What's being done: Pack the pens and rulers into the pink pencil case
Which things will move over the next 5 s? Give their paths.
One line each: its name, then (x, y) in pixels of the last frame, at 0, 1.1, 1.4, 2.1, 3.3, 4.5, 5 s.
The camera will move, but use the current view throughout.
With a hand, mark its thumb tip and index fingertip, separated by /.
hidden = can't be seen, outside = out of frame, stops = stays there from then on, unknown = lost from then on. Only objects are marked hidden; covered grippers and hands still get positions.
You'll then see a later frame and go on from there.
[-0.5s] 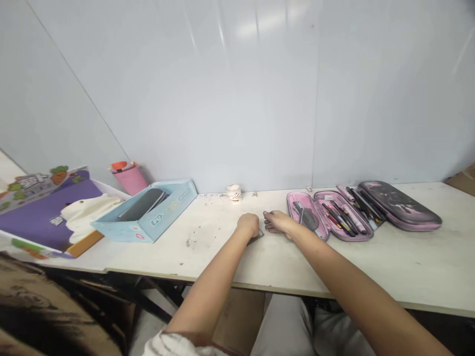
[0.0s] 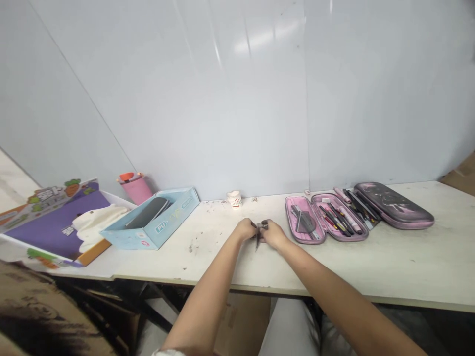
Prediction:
pink and purple zip pencil case: (325, 218) (306, 221) (303, 216) (281, 205) (307, 222) (325, 203) (343, 199)
clear triangle ruler: (258, 235) (301, 232) hidden hidden hidden hidden hidden
left hand: (259, 231)/(256, 230) (295, 244)/(297, 233) (315, 225)/(315, 197) (282, 191)/(283, 189) (325, 208)/(323, 214) (331, 161)/(330, 166) (326, 160)/(333, 162)
right hand: (257, 224)/(258, 222) (338, 213)/(344, 217) (329, 199)/(324, 205) (299, 215)/(299, 214) (325, 203)/(322, 203) (335, 198)/(336, 185) (354, 187)/(365, 171)

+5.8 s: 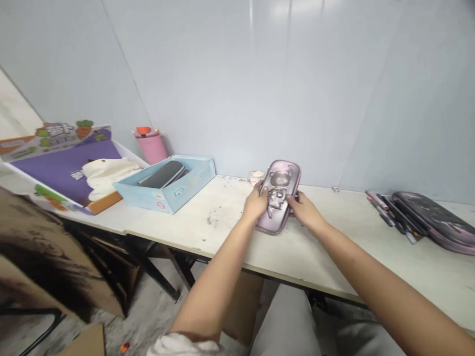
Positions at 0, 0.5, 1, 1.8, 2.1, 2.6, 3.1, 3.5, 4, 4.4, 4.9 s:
pink and purple zip pencil case: (278, 196) (236, 207) (235, 200) stops
pink and purple zip pencil case: (438, 221) (438, 221) (432, 211) (370, 201) (345, 200) (339, 194) (339, 181) (315, 181) (317, 186) stops
thick pink marker: (376, 204) (376, 204) (376, 204) (340, 186) (318, 186) (310, 190) stops
left hand: (266, 187)/(264, 180) (239, 197)/(234, 194) (369, 212)/(356, 199) (378, 221)/(363, 195) (351, 220)/(340, 196) (338, 215)/(332, 189) (341, 198)/(331, 178) (320, 190)/(319, 176) (327, 194)/(333, 182) (325, 193)/(332, 182) (323, 193)/(331, 181)
right hand: (286, 194)/(284, 192) (252, 201)/(250, 200) (419, 199)/(411, 198) (389, 199)/(389, 195) (359, 199)/(360, 193) (355, 197)/(364, 186) (351, 199)/(369, 180) (353, 198)/(362, 190) (359, 198)/(361, 195) (355, 200)/(357, 197) (366, 197)/(364, 196)

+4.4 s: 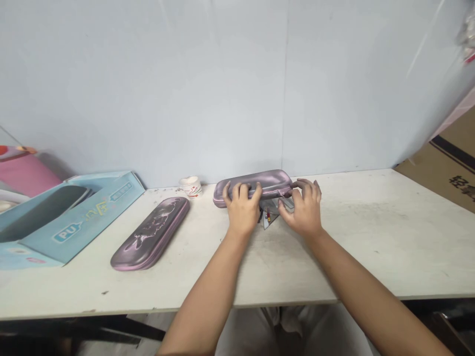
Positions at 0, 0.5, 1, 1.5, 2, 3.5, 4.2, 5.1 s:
pink and purple zip pencil case: (253, 188) (254, 189) (284, 177) (261, 181) (256, 177) (348, 207) (355, 205) (361, 208)
left hand: (256, 199)/(261, 185) (254, 199)/(259, 184) (267, 190)/(260, 178) (261, 191)/(253, 188) (251, 184)/(254, 188) (316, 197)/(310, 188) (332, 217)/(324, 206) (242, 208)/(244, 200)
right hand: (283, 201)/(286, 196) (293, 195)/(292, 194) (300, 187)/(298, 187) (306, 190)/(305, 190) (279, 203)/(277, 198) (382, 196)/(372, 192) (346, 220)/(339, 211) (250, 197)/(256, 192)

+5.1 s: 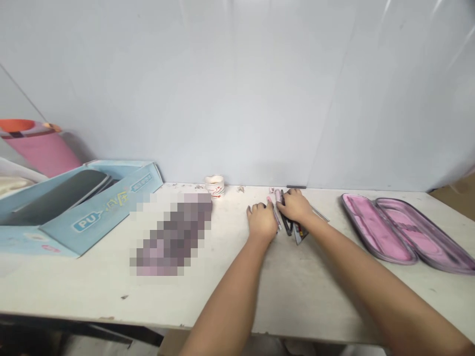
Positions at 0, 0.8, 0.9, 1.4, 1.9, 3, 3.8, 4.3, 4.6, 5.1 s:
thick pink marker: (278, 203) (306, 212) (308, 215) (316, 228) (319, 213) (272, 215) (286, 206) (294, 210) (299, 214) (293, 207)
black pen: (285, 213) (285, 213) (285, 213) (285, 213) (285, 213) (286, 207) (302, 207) (304, 206) (285, 199) (285, 199)
left hand: (271, 214)/(271, 205) (298, 204)/(303, 203) (297, 203)/(299, 201) (313, 214)/(310, 213) (312, 206)/(312, 219) (262, 196)/(270, 199) (285, 209)/(286, 203) (294, 214)/(297, 206) (303, 212)/(298, 211) (296, 204)/(291, 205)
right hand: (278, 202)/(282, 198) (301, 214)/(296, 211) (300, 220)/(296, 215) (313, 207)/(304, 200) (319, 203)/(308, 196) (293, 230)/(294, 225) (319, 215)/(317, 212) (321, 209)/(318, 211) (337, 196)/(332, 207) (335, 218)/(333, 216)

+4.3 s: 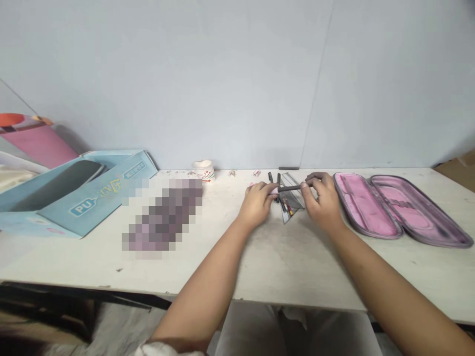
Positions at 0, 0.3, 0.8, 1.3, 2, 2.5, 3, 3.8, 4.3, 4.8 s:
pink and purple zip pencil case: (397, 209) (397, 209) (397, 209) (397, 209) (397, 209) (397, 209) (397, 209) (397, 209) (392, 200) (386, 205)
thick pink marker: (272, 192) (274, 195) (267, 189) (283, 195) (287, 192) (278, 187) (254, 197) (280, 188) (418, 193) (415, 203)
black pen: (290, 188) (272, 183) stops
left hand: (276, 195)/(280, 188) (283, 194)/(280, 193) (276, 185)/(273, 187) (290, 193)/(291, 196) (290, 195)/(292, 194) (277, 182)/(281, 196) (244, 176)/(254, 183) (271, 173)/(282, 178) (394, 233)/(377, 213) (386, 239)/(373, 226)
right hand: (300, 189)/(298, 191) (318, 176)/(315, 187) (321, 198)/(320, 197) (299, 184)/(298, 177) (293, 189)/(293, 188) (297, 190)/(283, 184) (285, 195)/(268, 207) (289, 195)/(286, 196) (426, 198)/(419, 195) (387, 204)/(384, 206)

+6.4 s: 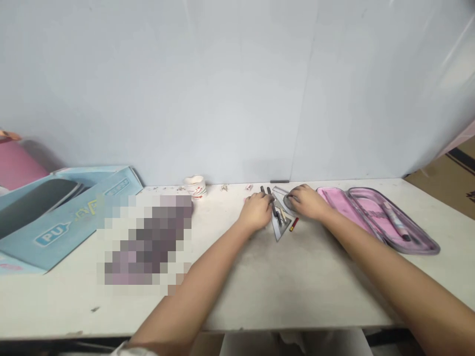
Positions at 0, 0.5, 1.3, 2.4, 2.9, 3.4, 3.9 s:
small clear tube with pink cap: (256, 210) (256, 210) (256, 210) (258, 218) (256, 204) (278, 204) (265, 216)
short black pen: (280, 181) (280, 182) (386, 183) (398, 223) (398, 223) hidden hidden
left hand: (271, 205)/(275, 202) (275, 187)/(277, 181) (370, 187)/(358, 190) (258, 206)/(259, 203) (250, 205)/(250, 204) (274, 211)/(276, 223) (260, 204)/(263, 203)
right hand: (289, 199)/(288, 200) (285, 181)/(283, 182) (397, 184)/(398, 196) (289, 216)/(291, 215) (266, 218)/(269, 218) (282, 205)/(282, 192) (302, 196)/(299, 199)

